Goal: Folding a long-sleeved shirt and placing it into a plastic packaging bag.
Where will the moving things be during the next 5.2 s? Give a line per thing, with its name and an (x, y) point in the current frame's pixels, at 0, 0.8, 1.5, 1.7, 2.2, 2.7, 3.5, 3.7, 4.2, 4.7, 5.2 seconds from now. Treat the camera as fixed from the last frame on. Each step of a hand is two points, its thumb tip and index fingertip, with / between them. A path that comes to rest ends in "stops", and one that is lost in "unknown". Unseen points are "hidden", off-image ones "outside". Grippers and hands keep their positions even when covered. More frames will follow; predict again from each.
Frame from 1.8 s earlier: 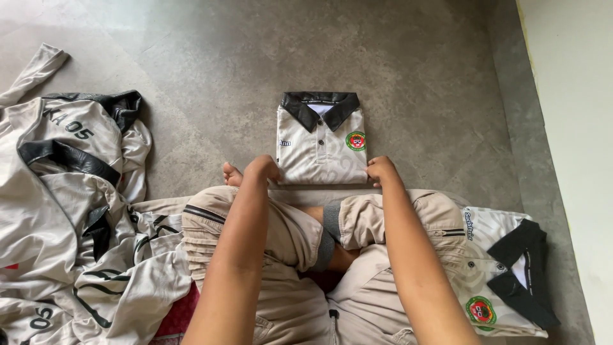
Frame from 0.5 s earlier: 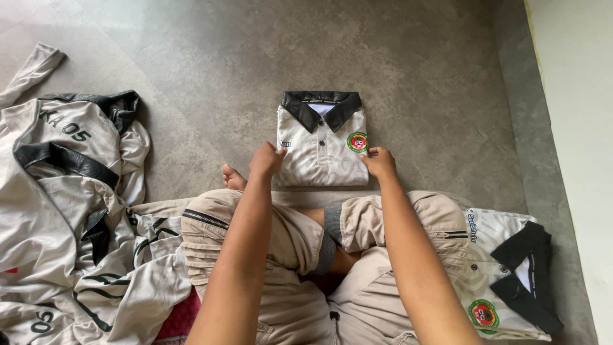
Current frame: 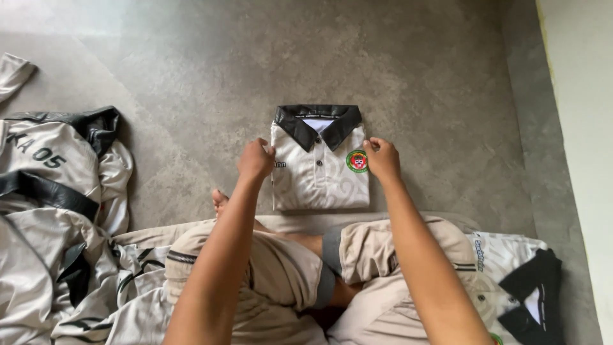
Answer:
folded white polo shirt with black collar: (320, 159) (317, 149) (319, 160) (318, 157) (316, 152) (318, 157) (317, 162) (316, 162) (317, 168) stops
left hand: (271, 149)/(264, 147) (300, 128)/(302, 112) (299, 113)/(296, 103) (294, 111)/(293, 109) (305, 115)/(291, 94) (279, 113)/(262, 106) (277, 163)/(269, 165) (279, 169)/(268, 169) (280, 173)/(269, 171) (282, 157)/(272, 159) (279, 166)/(275, 165)
right hand: (366, 143)/(371, 142) (326, 134)/(330, 117) (339, 111)/(339, 102) (340, 106)/(342, 105) (323, 113)/(342, 98) (359, 120)/(377, 103) (353, 168)/(362, 159) (351, 174)/(362, 167) (351, 174)/(362, 169) (347, 159)/(362, 160) (350, 161)/(354, 156)

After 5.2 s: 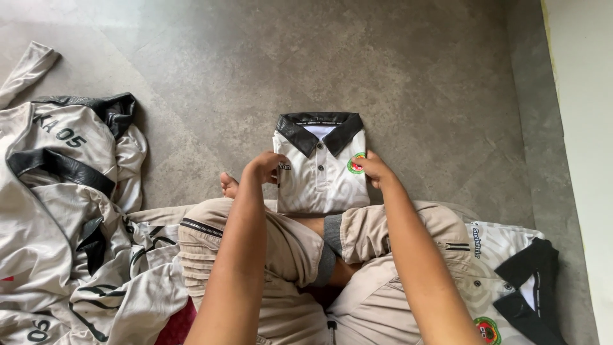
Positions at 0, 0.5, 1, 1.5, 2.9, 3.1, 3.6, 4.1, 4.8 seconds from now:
folded white polo shirt with black collar: (321, 165) (345, 160) (586, 240) (527, 325) (538, 313) (537, 313) outside hidden hidden
white polo shirt with red sleeve patch: (38, 216) (38, 216) (38, 216) (38, 216) (38, 216) (38, 216) (38, 216) (38, 216) (118, 280)
left hand: (286, 158)/(282, 158) (302, 147)/(299, 134) (525, 184)/(536, 167) (515, 278)/(516, 270) (505, 308)/(528, 285) (505, 308)/(525, 281) (439, 240)/(436, 211) outside outside
right hand: (354, 158)/(358, 154) (379, 162)/(392, 148) (556, 271)/(576, 270) outside (501, 314)/(531, 318) (499, 314)/(527, 314) (439, 251)/(461, 232) (176, 315)/(143, 290) (137, 276)/(152, 235)

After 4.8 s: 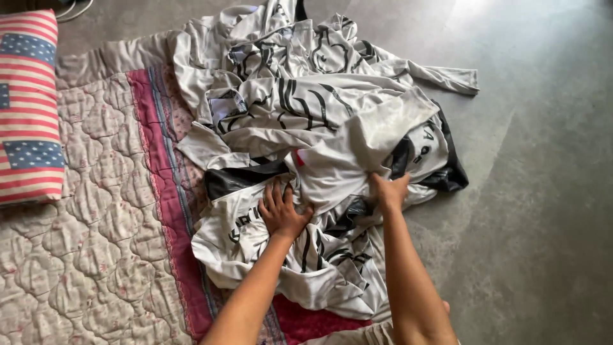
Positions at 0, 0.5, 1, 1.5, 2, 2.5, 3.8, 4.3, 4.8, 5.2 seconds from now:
white polo shirt with red sleeve patch: (359, 158) (319, 204) (337, 196) (345, 211) (348, 201) (324, 214) (371, 217) (403, 224) (402, 213) (433, 211)
left hand: (309, 208)/(290, 188) (302, 206)/(285, 188) (280, 201)/(272, 186) (322, 193)/(319, 181) (353, 197)/(323, 177) (315, 225)/(305, 210) (336, 206)/(329, 213) (398, 258)/(368, 192) (367, 144)/(367, 143) (443, 173)/(432, 148)
right hand: (371, 174)/(405, 171) (319, 242)/(321, 236) (349, 215)/(386, 197) (367, 184)/(370, 182) (375, 181)/(386, 167) (324, 239)/(312, 240) (398, 198)/(395, 197) (445, 204)/(428, 188) (371, 204)/(415, 193) (390, 202)/(387, 198)

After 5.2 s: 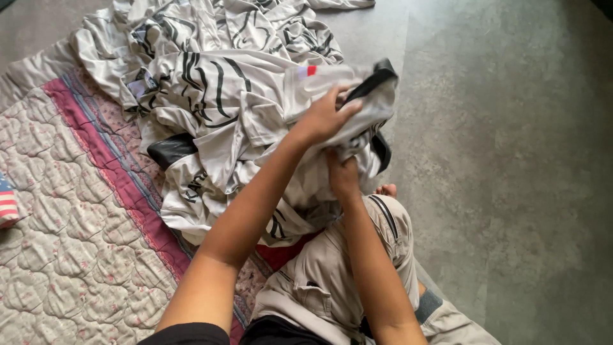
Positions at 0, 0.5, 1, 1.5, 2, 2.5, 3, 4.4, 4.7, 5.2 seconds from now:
white polo shirt with red sleeve patch: (340, 129) (448, 156) (518, 290) (512, 236) (483, 217) (484, 213) (484, 224) (506, 239) (504, 236) (487, 238)
left hand: (363, 108)/(352, 90) (423, 166)/(419, 156) (469, 292)/(472, 285) (499, 218)/(470, 210) (473, 219)/(456, 208) (478, 196)/(448, 177) (486, 215)/(464, 197) (475, 220)/(480, 188) (465, 223)/(449, 194) (464, 243)/(477, 219)
right hand: (332, 152)/(331, 151) (537, 153)/(525, 150) (550, 343)/(535, 343) (462, 276)/(489, 260) (477, 287)/(484, 281) (487, 281)/(502, 287) (494, 287)/(495, 282) (520, 294)/(546, 303) (502, 300)/(511, 307) (535, 324)/(556, 329)

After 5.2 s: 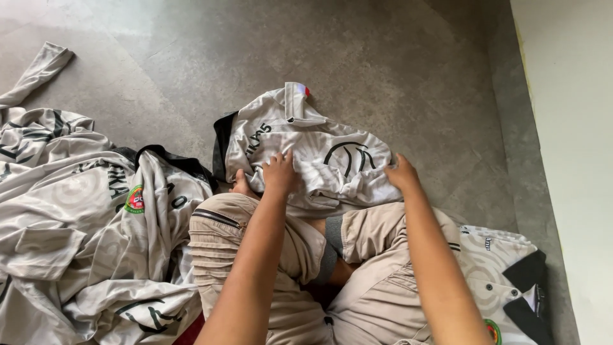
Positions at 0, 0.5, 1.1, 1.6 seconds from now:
left hand: (299, 175)/(288, 151) (291, 165)/(282, 160) (330, 181)/(335, 166) (320, 169)/(317, 158)
right hand: (385, 167)/(398, 155) (377, 167)/(385, 157) (352, 182)/(347, 168) (370, 178)/(379, 173)

